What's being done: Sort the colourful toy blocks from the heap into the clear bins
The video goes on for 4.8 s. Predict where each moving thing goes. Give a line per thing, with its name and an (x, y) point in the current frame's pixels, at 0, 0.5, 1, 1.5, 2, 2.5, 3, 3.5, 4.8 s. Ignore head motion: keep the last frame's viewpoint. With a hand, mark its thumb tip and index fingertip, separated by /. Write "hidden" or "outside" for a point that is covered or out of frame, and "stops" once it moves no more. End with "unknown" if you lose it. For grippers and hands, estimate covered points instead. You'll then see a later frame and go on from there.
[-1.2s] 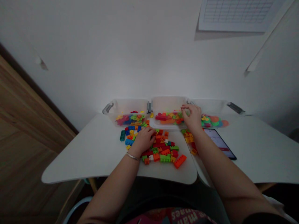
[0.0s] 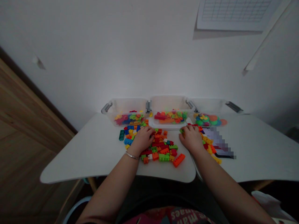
red toy block: hidden hidden hidden hidden (189, 126) (189, 125) (187, 125) (167, 131) hidden
right hand: (181, 133)/(182, 130) (183, 132)/(184, 129) (178, 133)/(177, 130) (183, 128)/(183, 125) (187, 132)/(190, 127) (188, 130)/(190, 126) (185, 127)/(186, 127) (168, 135)/(165, 133) (174, 134)/(173, 130)

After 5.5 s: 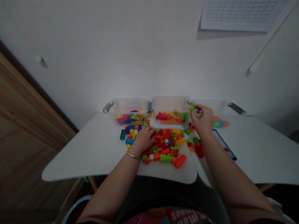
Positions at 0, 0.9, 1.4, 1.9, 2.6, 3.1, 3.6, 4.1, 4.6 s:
yellow toy block: hidden hidden (177, 132) (183, 122) hidden hidden hidden hidden hidden
long orange toy block: (168, 134) (168, 134) (168, 134) (168, 134) (168, 134) (168, 134) (168, 133) (168, 131) (181, 106)
right hand: (191, 111)/(193, 107) (180, 126)/(179, 122) (178, 134)/(177, 130) (185, 126)/(185, 122) (183, 111)/(181, 109) (176, 126)/(174, 121) (168, 138)/(164, 132) (169, 136)/(168, 135) (181, 113)/(180, 113)

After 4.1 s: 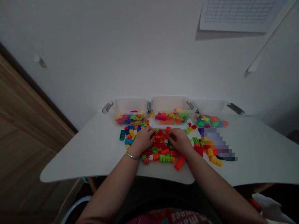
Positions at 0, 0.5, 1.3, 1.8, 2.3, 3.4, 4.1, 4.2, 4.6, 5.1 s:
long orange toy block: (167, 132) (179, 106) hidden hidden hidden hidden hidden hidden hidden hidden
small green toy block: hidden (171, 135) (171, 135) (171, 135) (171, 134) (188, 109) hidden hidden hidden hidden
long yellow toy block: (180, 143) (180, 143) (180, 143) (180, 143) (180, 143) (180, 143) (180, 143) (180, 143) (180, 143) (186, 131)
right hand: (168, 136)/(167, 136) (180, 114)/(178, 113) (175, 115)/(173, 111) (173, 135)/(173, 131) (173, 137)/(172, 133) (185, 109)/(186, 106) (181, 138)/(180, 135) (181, 141)/(180, 137) (180, 145)/(178, 140) (183, 131)/(184, 126)

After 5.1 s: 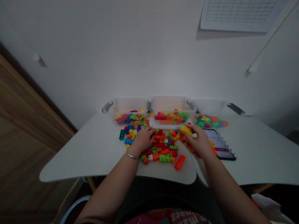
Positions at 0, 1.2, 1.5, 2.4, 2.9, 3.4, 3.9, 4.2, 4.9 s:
small yellow toy block: hidden (178, 136) (178, 136) (178, 136) (180, 132) (180, 110) hidden hidden hidden
right hand: (184, 131)/(185, 125) (175, 111)/(174, 104) (181, 111)/(178, 108) (178, 137)/(176, 133) (179, 133)/(179, 129) (180, 112)/(181, 108) (178, 111)/(178, 105) (186, 115)/(185, 111) (181, 136)/(184, 135)

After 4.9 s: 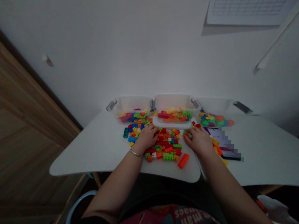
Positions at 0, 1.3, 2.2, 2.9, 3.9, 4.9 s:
small orange toy block: (177, 133) (177, 133) (177, 133) (177, 132) (189, 117) hidden
right hand: (185, 134)/(188, 134) (199, 116)/(201, 112) (187, 112)/(189, 106) (179, 133)/(176, 131) (188, 121)/(190, 118) (186, 118)/(186, 112)

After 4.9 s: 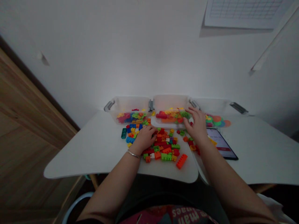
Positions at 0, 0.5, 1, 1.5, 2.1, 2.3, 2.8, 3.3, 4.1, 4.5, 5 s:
small dark red toy block: (178, 132) (178, 132) (180, 132) (180, 132) (185, 124) (190, 115) hidden hidden hidden hidden hidden
left hand: (155, 135)/(158, 133) (156, 135)/(158, 133) (156, 135)/(158, 133) (156, 135)/(158, 133) (156, 135)/(158, 133) (156, 135)/(158, 133) (156, 135)/(158, 133) (156, 135)/(158, 133) (161, 135)/(165, 129) (160, 134)/(162, 127) (159, 133)/(162, 129)
right hand: (184, 119)/(184, 112) (180, 134)/(178, 130) (180, 132)/(179, 130) (179, 134)/(178, 133) (184, 125)/(184, 124) (190, 115)/(191, 115) (185, 114)/(184, 108) (180, 128)/(176, 124) (175, 134)/(170, 131) (172, 134)/(167, 130) (166, 133)/(164, 129)

